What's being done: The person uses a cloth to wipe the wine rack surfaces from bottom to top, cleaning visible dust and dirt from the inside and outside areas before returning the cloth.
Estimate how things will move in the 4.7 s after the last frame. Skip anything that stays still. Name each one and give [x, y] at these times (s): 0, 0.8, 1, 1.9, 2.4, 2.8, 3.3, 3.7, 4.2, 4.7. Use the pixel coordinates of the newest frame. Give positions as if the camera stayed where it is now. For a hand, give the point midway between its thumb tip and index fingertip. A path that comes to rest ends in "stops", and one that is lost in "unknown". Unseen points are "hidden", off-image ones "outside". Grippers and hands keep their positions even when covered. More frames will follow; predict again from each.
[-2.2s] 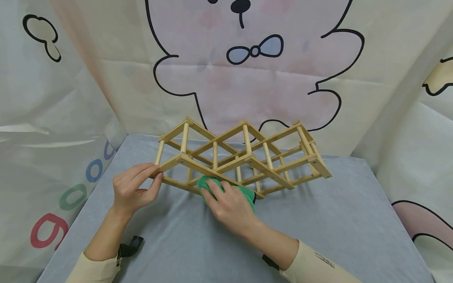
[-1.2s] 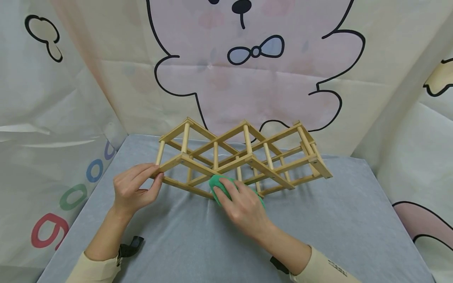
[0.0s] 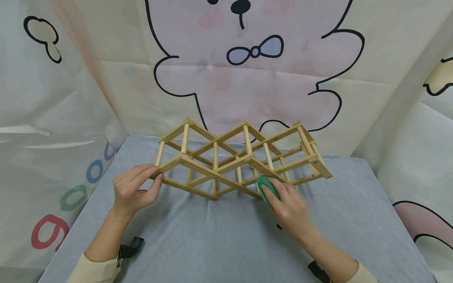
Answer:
green cleaning cloth: [268, 189] [286, 193] [293, 197] [325, 195] [333, 188] [321, 178] [306, 177] [289, 183] [279, 183] [261, 173]
right hand: [267, 191] [287, 196] [294, 199] [325, 192] [332, 185] [319, 176] [304, 179] [287, 187] [273, 189] [256, 178]

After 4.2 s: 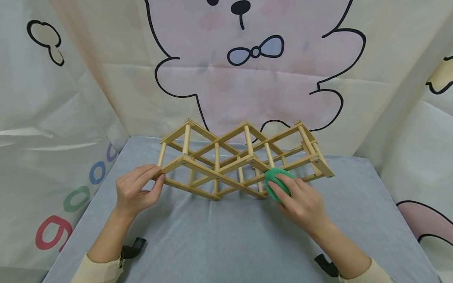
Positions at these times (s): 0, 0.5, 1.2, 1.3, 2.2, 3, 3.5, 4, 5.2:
green cleaning cloth: [280, 183] [262, 173] [242, 179] [238, 180] [200, 171] [230, 186] [235, 181] [250, 178] [286, 194]
right hand: [275, 190] [257, 179] [231, 184] [227, 187] [182, 175] [217, 190] [231, 186] [248, 180] [285, 190]

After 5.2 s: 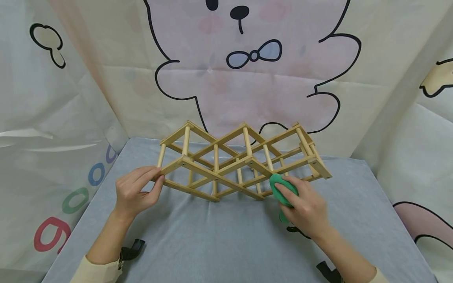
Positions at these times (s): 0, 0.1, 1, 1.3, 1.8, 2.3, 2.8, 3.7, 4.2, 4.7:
green cleaning cloth: [284, 195] [289, 190] [324, 197] [333, 203] [350, 188] [334, 160] [318, 143] [316, 142] [318, 136] [294, 114]
right hand: [283, 191] [287, 188] [323, 185] [331, 191] [348, 179] [332, 163] [317, 149] [319, 149] [315, 137] [290, 118]

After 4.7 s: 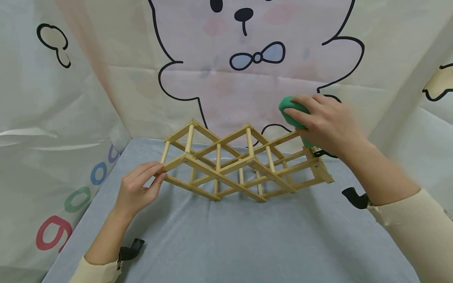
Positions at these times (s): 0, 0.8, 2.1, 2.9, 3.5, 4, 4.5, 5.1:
green cleaning cloth: [297, 116] [293, 138] [266, 132] [221, 133] [231, 139] [236, 140] [224, 138] [239, 116]
right hand: [293, 120] [262, 144] [258, 132] [208, 128] [207, 142] [213, 146] [205, 136] [230, 108]

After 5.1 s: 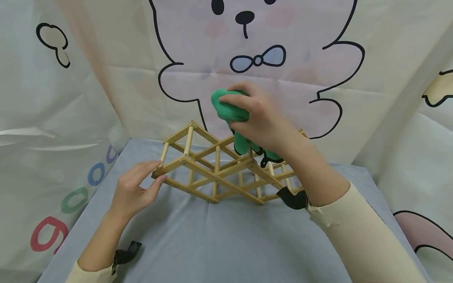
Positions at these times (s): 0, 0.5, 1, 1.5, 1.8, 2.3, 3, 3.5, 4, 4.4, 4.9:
green cleaning cloth: [239, 119] [304, 111] [350, 128] [363, 161] [361, 185] [353, 196] [361, 201] [363, 206] [362, 214] [357, 222] [347, 233]
wooden lattice wine rack: [243, 164] [242, 164] [242, 164] [242, 164] [242, 164] [242, 164] [239, 167] [238, 170] [237, 171] [234, 174] [235, 174]
left hand: [166, 171] [176, 159] [218, 154] [257, 162] [263, 165] [262, 165] [249, 169] [244, 170] [241, 170] [227, 170] [228, 169]
right hand: [229, 111] [295, 97] [343, 113] [355, 146] [352, 168] [347, 180] [355, 186] [357, 190] [354, 196] [353, 211] [342, 226]

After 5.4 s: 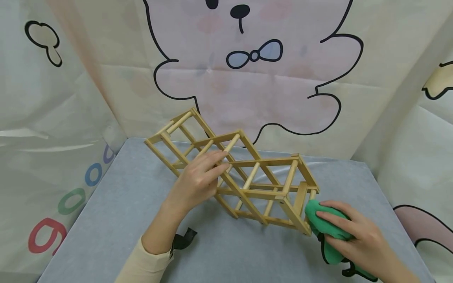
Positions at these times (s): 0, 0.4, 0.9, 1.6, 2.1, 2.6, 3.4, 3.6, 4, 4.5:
green cleaning cloth: [333, 232] [335, 216] [338, 209] [325, 181] [320, 193] [321, 207] [333, 223] [335, 214] [340, 204] [347, 197]
right hand: [326, 227] [327, 207] [329, 196] [319, 166] [307, 186] [310, 206] [324, 215] [327, 205] [333, 192] [338, 183]

